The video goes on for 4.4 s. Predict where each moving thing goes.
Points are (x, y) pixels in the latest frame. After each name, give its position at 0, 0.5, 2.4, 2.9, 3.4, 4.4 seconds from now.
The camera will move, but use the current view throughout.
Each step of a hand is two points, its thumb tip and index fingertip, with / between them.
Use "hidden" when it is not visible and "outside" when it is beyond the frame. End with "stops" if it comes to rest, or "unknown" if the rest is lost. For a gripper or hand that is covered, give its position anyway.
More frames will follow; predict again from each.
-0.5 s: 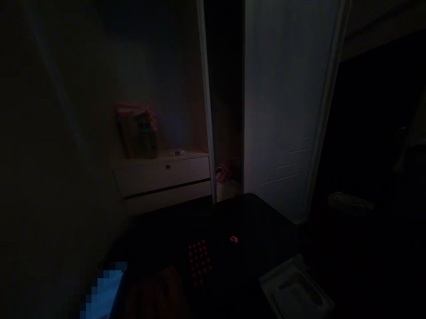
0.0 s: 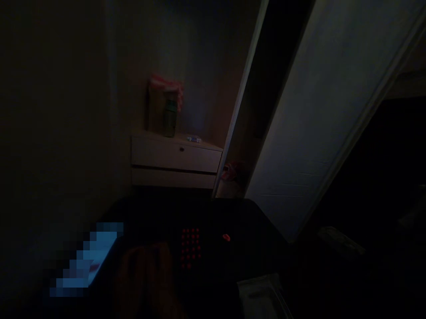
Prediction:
small dark purple object: (148, 252) (145, 253) hidden hidden hidden (156, 246)

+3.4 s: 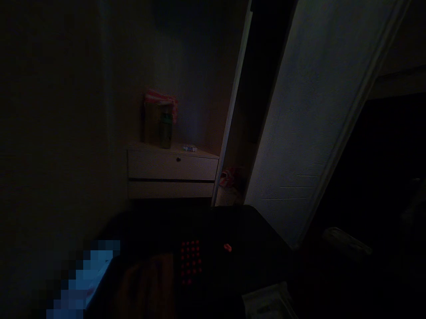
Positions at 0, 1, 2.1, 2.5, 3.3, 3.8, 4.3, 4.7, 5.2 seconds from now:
small dark purple object: hidden (155, 263) (150, 266) stops
left hand: (142, 275)/(139, 267) (151, 278)/(151, 264) (149, 276)/(150, 265) (148, 277)/(149, 265) (151, 271)/(151, 266) (144, 270)/(139, 266) (141, 270)/(139, 266) (147, 269)/(142, 265) (147, 270)/(145, 265)
right hand: (149, 275)/(146, 264) (161, 266)/(160, 260) (157, 264)/(155, 259) (158, 266)/(152, 264) (160, 264)/(156, 261) (156, 265)/(154, 261) (154, 268)/(153, 265) (156, 265)/(155, 264) (154, 269)/(152, 265)

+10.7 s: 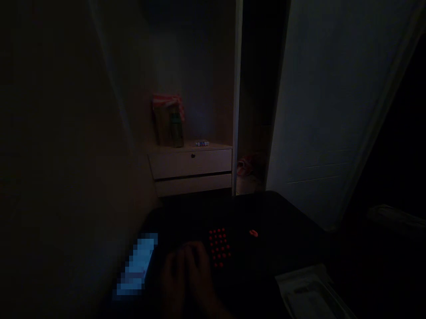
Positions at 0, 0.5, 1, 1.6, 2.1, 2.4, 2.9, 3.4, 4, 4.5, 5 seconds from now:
right hand: (188, 250)/(185, 250) (189, 250)/(185, 251) (189, 251)/(185, 251) (189, 251)/(185, 252) (188, 250)/(185, 251) (188, 251)/(186, 249) (191, 253)/(192, 245) (191, 252)/(189, 247) (190, 251)/(188, 247) (189, 252)/(186, 250) (189, 253)/(186, 250)

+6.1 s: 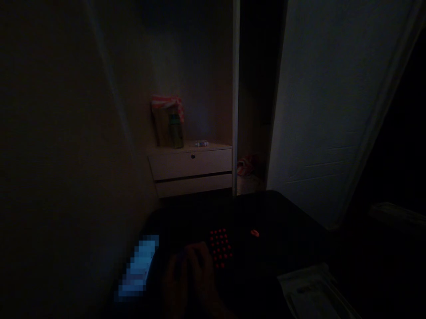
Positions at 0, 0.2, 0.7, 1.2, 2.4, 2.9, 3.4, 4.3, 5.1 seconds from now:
left hand: (186, 257)/(185, 254) (185, 258)/(185, 255) (185, 255)/(184, 253) (184, 256)/(182, 254) (179, 257)/(179, 255) (180, 257)/(180, 255) (180, 257)/(181, 257) (177, 258)/(178, 259) (182, 256)/(181, 251)

